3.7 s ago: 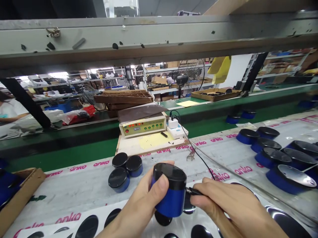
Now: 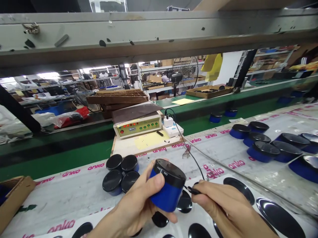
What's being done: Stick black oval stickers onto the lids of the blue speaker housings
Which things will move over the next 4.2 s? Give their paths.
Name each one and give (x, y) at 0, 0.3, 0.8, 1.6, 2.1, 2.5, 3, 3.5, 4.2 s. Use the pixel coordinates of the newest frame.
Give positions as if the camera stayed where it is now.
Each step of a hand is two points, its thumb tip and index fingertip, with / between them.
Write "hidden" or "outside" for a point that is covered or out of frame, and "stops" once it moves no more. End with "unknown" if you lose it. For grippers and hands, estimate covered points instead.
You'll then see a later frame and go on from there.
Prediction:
black test cable with plug: (196, 163) (195, 163) (188, 162) (187, 160) (179, 156) (176, 155) (172, 154) (169, 151) (168, 148)
blue speaker housing with black lid: (166, 185) (165, 183) (168, 182) (177, 182) (182, 198) (155, 172) (172, 193) (173, 192) (173, 190)
left hand: (160, 169)/(173, 168) (156, 157)/(172, 162) (186, 201)/(171, 163) (177, 198)/(192, 201) (192, 228)/(186, 171) (162, 176)/(156, 149) (175, 197)/(176, 169) (169, 192)/(175, 173) (172, 192)/(172, 168)
right hand: (199, 194)/(194, 205) (197, 195)/(195, 210) (195, 194)/(186, 197) (197, 197)/(188, 198) (195, 204)/(183, 196) unknown

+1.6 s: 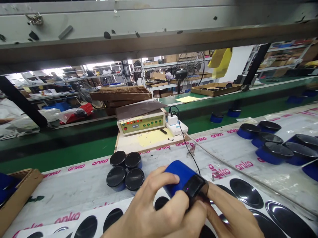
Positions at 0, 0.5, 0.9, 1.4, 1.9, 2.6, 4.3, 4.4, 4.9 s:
black test cable with plug: (194, 159) (185, 155) (182, 154) (178, 152) (175, 149) (174, 146) hidden (172, 149) (185, 140)
blue speaker housing with black lid: (184, 182) (190, 199) (161, 171) (179, 193) (180, 192) (181, 190) (182, 195) (175, 184) (150, 153)
left hand: (184, 199)/(200, 203) (200, 231)/(195, 171) (167, 174)/(162, 148) (180, 197)/(182, 168) (175, 192)/(182, 172) (178, 192)/(179, 168) (185, 199)/(184, 171) (175, 191)/(171, 159) (135, 157)/(129, 157)
right hand: (204, 198)/(194, 199) (201, 205)/(189, 196) unknown

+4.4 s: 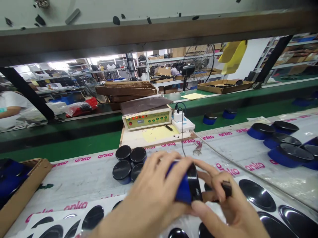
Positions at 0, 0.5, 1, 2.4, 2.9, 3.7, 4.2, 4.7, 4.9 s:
black test cable with plug: (183, 145) (194, 137) (205, 145) (189, 144) (199, 149) (201, 137) (182, 134) (169, 135) (171, 136)
blue speaker housing with black lid: (123, 153) (123, 153) (123, 153) (123, 153) (123, 153) (123, 153) (112, 155) (101, 164) (102, 166)
blue speaker housing with black lid: (185, 181) (156, 149) (153, 150) stops
blue speaker housing with black lid: (209, 120) (209, 120) (206, 116) (180, 179) (185, 175) (162, 177) stops
left hand: (186, 189)/(182, 156) (141, 152)/(134, 152) (136, 142)/(135, 136) (196, 200)/(203, 166) (177, 190)/(201, 194) (120, 161)/(129, 143) (118, 162)/(115, 145) (116, 171)/(119, 154) (115, 174)/(113, 149)
right hand: (198, 190)/(212, 192) (153, 152)/(161, 146) (202, 112)/(207, 112) (202, 176)/(194, 183) (205, 190)/(199, 200) (161, 152)/(169, 150) (124, 158)/(126, 151) (106, 159)/(107, 152) (107, 162)/(108, 150)

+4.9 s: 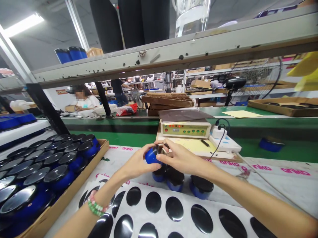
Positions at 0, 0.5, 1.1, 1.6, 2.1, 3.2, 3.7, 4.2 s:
black test cable with plug: (217, 148) (220, 171) (213, 153) (208, 152) (195, 148) (260, 178) (262, 178) (277, 171)
blue speaker housing with black lid: (154, 155) (121, 159) (119, 160) (126, 155) (131, 152) (140, 152) stops
blue speaker housing with black lid: (159, 174) (159, 174) (157, 166) (157, 160) (130, 166) (152, 162) stops
blue speaker housing with black lid: (271, 144) (271, 144) (271, 144) (271, 144) (271, 144) (258, 138) (249, 147) (257, 162)
left hand: (160, 165)/(158, 146) (124, 167)/(121, 151) (162, 177)/(162, 155) (139, 167)/(137, 150) (136, 148)/(135, 148) (202, 165)/(195, 152) (250, 184)/(228, 143) (234, 157)/(237, 154)
right hand: (158, 153)/(157, 145) (201, 145)/(203, 144) (160, 168)/(162, 163) (155, 158)/(162, 155) (133, 153)/(140, 154) (243, 131)/(247, 134) (242, 142)/(257, 148) (270, 191)/(275, 208)

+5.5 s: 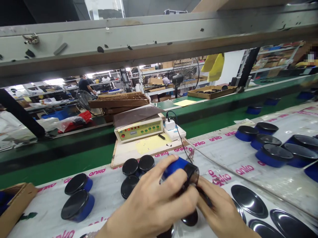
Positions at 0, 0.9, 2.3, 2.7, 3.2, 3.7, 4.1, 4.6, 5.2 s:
black test cable with plug: (188, 156) (198, 146) (186, 149) (190, 154) (182, 149) (177, 146) (173, 144) (161, 144) (160, 142)
blue speaker housing with black lid: (131, 168) (131, 168) (131, 168) (131, 168) (131, 168) (131, 168) (125, 169) (107, 171) (70, 181)
blue speaker housing with black lid: (129, 187) (129, 187) (129, 187) (129, 187) (129, 187) (128, 192) (131, 198) (129, 203) (129, 203)
blue speaker housing with black lid: (181, 175) (163, 164) stops
blue speaker housing with black lid: (273, 155) (254, 153) (186, 177) (185, 180) (181, 185) (170, 189) stops
left hand: (178, 194)/(209, 185) (171, 164)/(170, 153) (192, 198)/(200, 176) (186, 197)/(202, 203) (182, 202)/(187, 171) (130, 211)/(127, 179) (139, 214)/(132, 187) (122, 189)/(101, 159) (81, 181)/(65, 163)
right hand: (193, 189)/(188, 190) (245, 150)/(259, 151) (203, 190)/(194, 187) (205, 196)/(197, 195) unknown

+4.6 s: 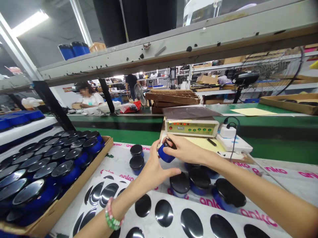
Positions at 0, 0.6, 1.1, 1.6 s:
black test cable with plug: (233, 147) (240, 144) (242, 139) (247, 155)
blue speaker housing with black lid: (167, 150) (144, 146) (121, 155) (121, 156)
blue speaker housing with black lid: (179, 184) (179, 184) (179, 184) (178, 171)
blue speaker housing with black lid: (191, 166) (191, 166) (191, 166) (189, 158)
left hand: (177, 170)/(162, 140) (149, 149)/(141, 133) (135, 154)/(129, 144) (183, 182)/(180, 159)
right hand: (165, 149)/(169, 148) (171, 141)/(179, 138) (216, 157)/(222, 156) (185, 161)/(186, 155)

